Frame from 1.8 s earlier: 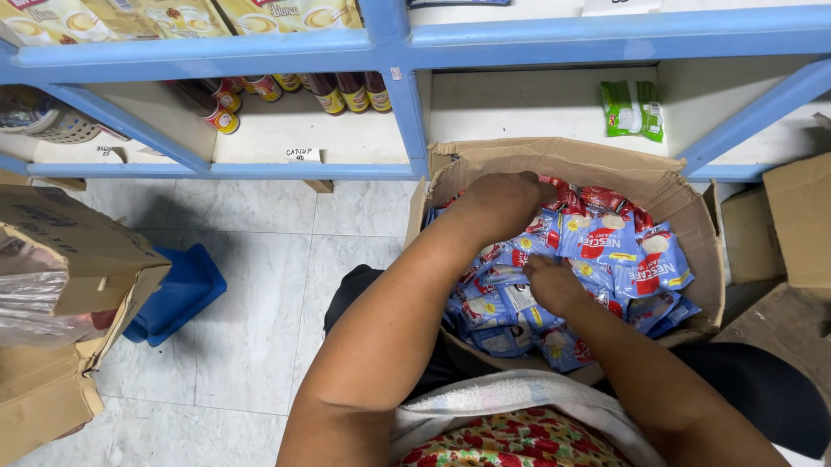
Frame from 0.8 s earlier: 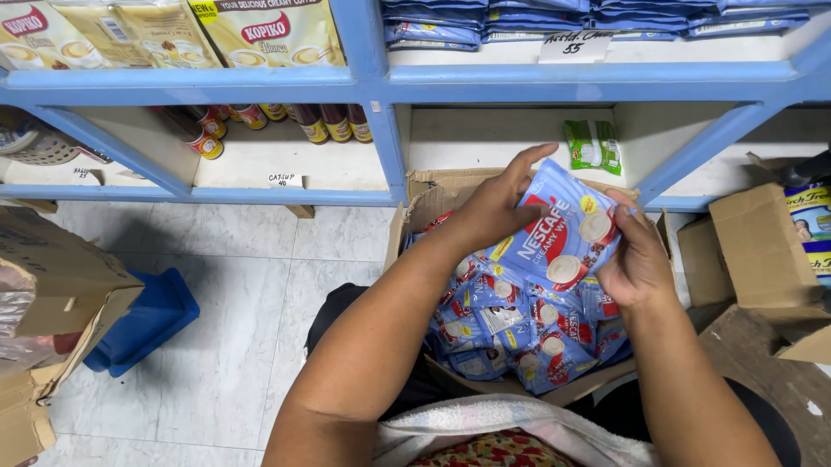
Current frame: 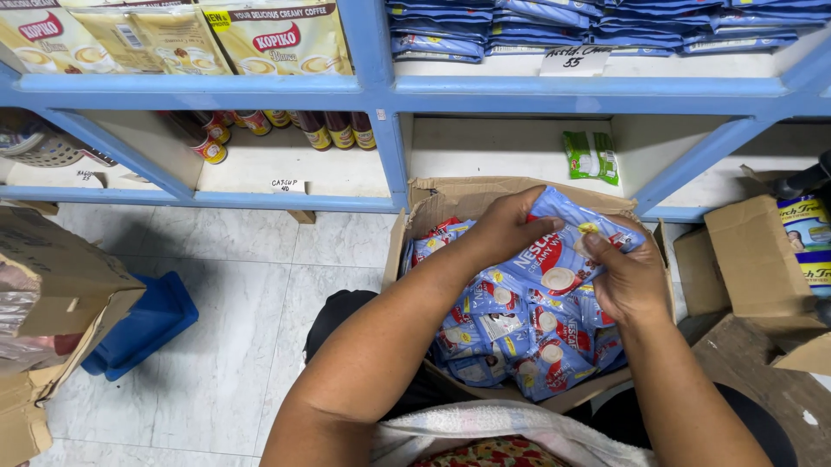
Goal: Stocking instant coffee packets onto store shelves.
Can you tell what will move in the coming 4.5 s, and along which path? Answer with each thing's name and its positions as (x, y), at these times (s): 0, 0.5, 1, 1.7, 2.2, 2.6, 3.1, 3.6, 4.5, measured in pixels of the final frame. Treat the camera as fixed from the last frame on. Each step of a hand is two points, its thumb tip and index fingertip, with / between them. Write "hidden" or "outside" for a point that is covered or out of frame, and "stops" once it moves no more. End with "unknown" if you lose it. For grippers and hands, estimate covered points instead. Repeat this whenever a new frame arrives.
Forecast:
blue Nescafe Creamy White coffee packet: (567, 243) (571, 252) (566, 229) (552, 209) (571, 190) (594, 208) (642, 204) (634, 204) (604, 223)
left hand: (561, 226)/(567, 211) (565, 225)/(565, 222) (551, 205)/(558, 193) (534, 188)/(538, 175) (557, 202)/(548, 185) (589, 273)/(608, 232) (550, 226)/(569, 194) (559, 244)/(586, 204) (545, 243)/(568, 215)
right hand: (590, 240)/(594, 223) (601, 234)/(595, 219) (626, 215)/(609, 198) (565, 255)/(563, 239) (514, 273)/(562, 213) (564, 263)/(579, 223) (659, 229)/(667, 188) (649, 226)/(651, 185) (624, 233)/(617, 212)

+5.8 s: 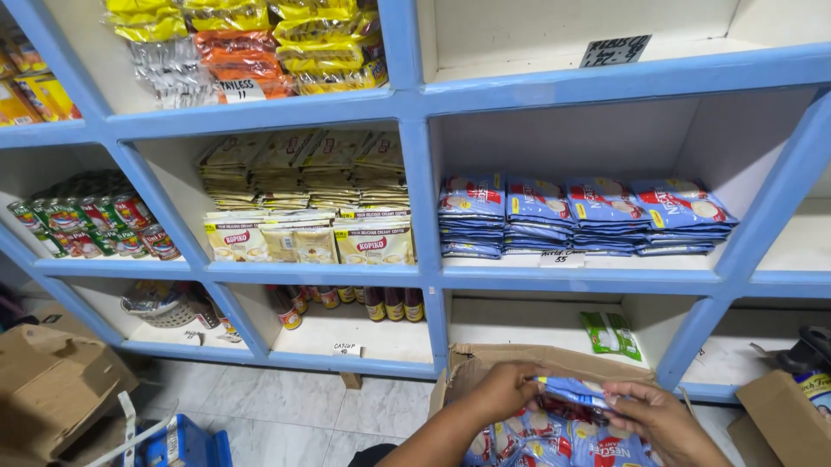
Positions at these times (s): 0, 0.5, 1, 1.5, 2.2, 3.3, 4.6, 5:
blue Nescafe Creamy White coffee packet: (573, 392) (599, 255) (581, 183) (557, 200) stops
blue Nescafe Creamy White coffee packet: hidden hidden hidden hidden hidden (594, 449) (594, 449) (569, 453)
left hand: (540, 388)/(550, 375) (550, 270)/(558, 250) (547, 204)/(553, 188) (525, 227)/(535, 209) (496, 237)/(505, 211) (546, 383)/(557, 367) (529, 416)/(547, 405) (528, 410)/(544, 399)
right hand: (615, 397)/(605, 390) (629, 283)/(619, 252) (609, 205)/(602, 179) (584, 233)/(580, 204) (557, 235)/(545, 201) outside/(550, 465) outside (589, 449)/(578, 444)

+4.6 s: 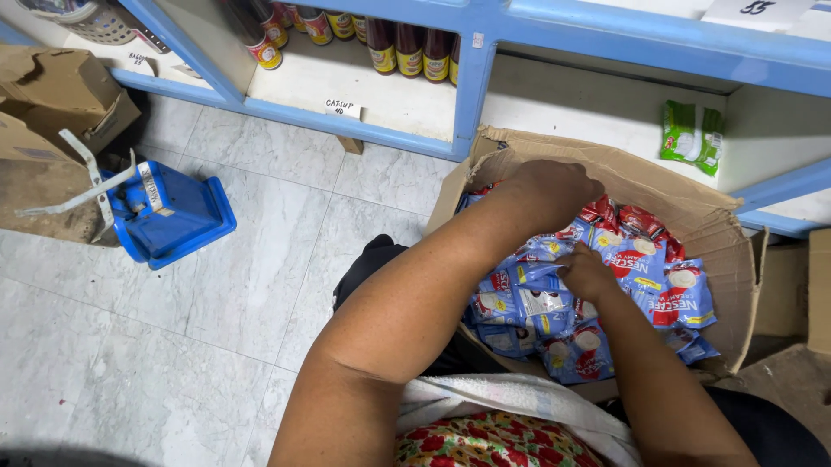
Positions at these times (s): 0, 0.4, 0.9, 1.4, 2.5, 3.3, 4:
blue Nescafe Creamy White coffee packet: (628, 261) (602, 250) (672, 193) (663, 189) (634, 185) (705, 159) (754, 211)
left hand: (567, 204)/(592, 195) (568, 199)/(592, 189) (609, 179)/(635, 133) (629, 144)/(617, 132) (599, 161)/(615, 142) (619, 154)/(654, 114) (668, 187)/(713, 142)
right hand: (557, 273)/(554, 262) (613, 240)/(601, 233) (711, 188)/(692, 175) (775, 189)/(692, 152) (666, 194)/(668, 171) (695, 205)/(711, 157) (744, 190)/(724, 175)

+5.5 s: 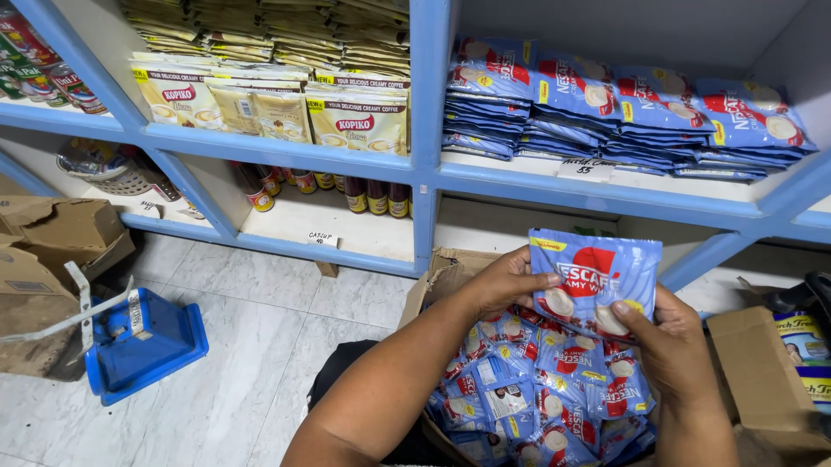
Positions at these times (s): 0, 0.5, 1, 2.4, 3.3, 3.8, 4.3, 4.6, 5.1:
blue Nescafe Creamy White coffee packet: (592, 283) (588, 300) (587, 296) (599, 263) (736, 94) (700, 63) (703, 64) (684, 66) (683, 104)
left hand: (555, 278)/(562, 262) (561, 280)/(563, 255) (563, 282)/(566, 255) (547, 288)/(562, 262) (635, 142)/(661, 106) (628, 85)/(650, 57) (639, 89)/(651, 75) (601, 153)/(614, 139) (528, 254)/(536, 251)
right hand: (617, 305)/(614, 280) (605, 305)/(607, 281) (617, 288)/(611, 276) (638, 295)/(647, 274) (740, 156)/(735, 136) (705, 109)/(703, 90) (665, 89)/(660, 67) (642, 91)/(638, 76) (621, 186)/(618, 176)

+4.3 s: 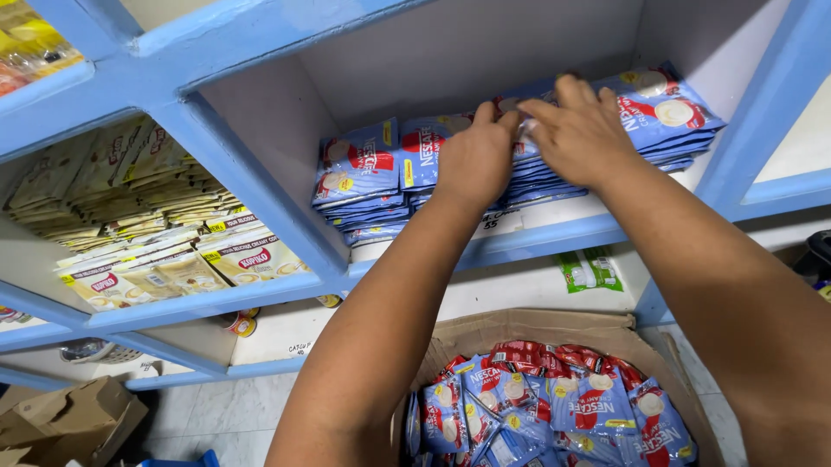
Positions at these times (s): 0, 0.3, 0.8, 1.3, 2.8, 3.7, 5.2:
blue Nescafe Creamy White coffee packet: (539, 114) (535, 110) (553, 93) stops
blue Nescafe Creamy White coffee packet: (591, 402) (591, 402) (591, 402) (586, 399) (525, 401) (510, 394) (531, 402)
left hand: (506, 141)/(515, 122) (487, 219)/(494, 201) (462, 335)/(469, 328) (469, 367)/(480, 350) (505, 377)/(503, 332) (483, 382)/(479, 328) (493, 402)/(492, 375)
right hand: (537, 127)/(525, 107) (519, 134)/(514, 117) (529, 236)/(524, 226) (601, 402)/(605, 376) (597, 407)/(573, 348) (560, 359)/(551, 338) (576, 391)/(571, 372)

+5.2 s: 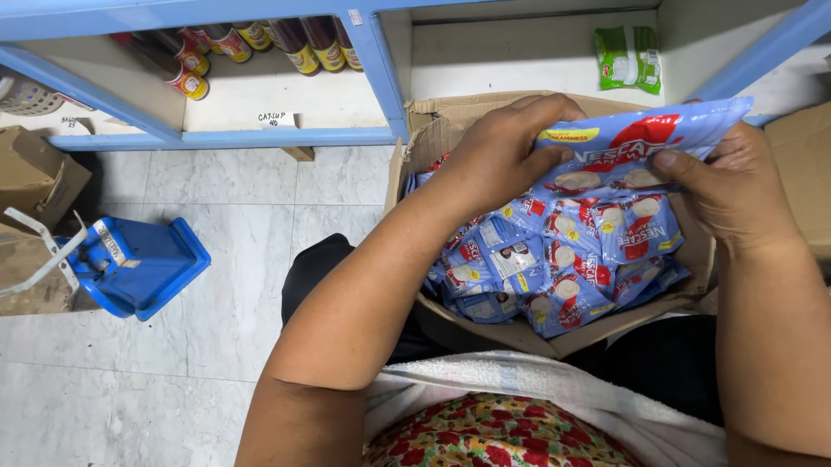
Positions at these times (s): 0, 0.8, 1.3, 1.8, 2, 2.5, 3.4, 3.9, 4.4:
blue Nescafe Creamy White coffee packet: (632, 147) (612, 167) (590, 107) (601, 131) (610, 122) (673, 33) outside outside outside
left hand: (567, 154)/(580, 119) (561, 158)/(567, 135) (555, 104)/(554, 83) (554, 129)/(568, 92) (556, 134)/(570, 107) (606, 68)/(629, 26) outside outside outside
right hand: (659, 154)/(660, 133) (643, 165)/(641, 145) (625, 153)/(611, 126) (646, 138)/(641, 119) (654, 132)/(648, 106) (720, 62)/(741, 11) outside outside outside

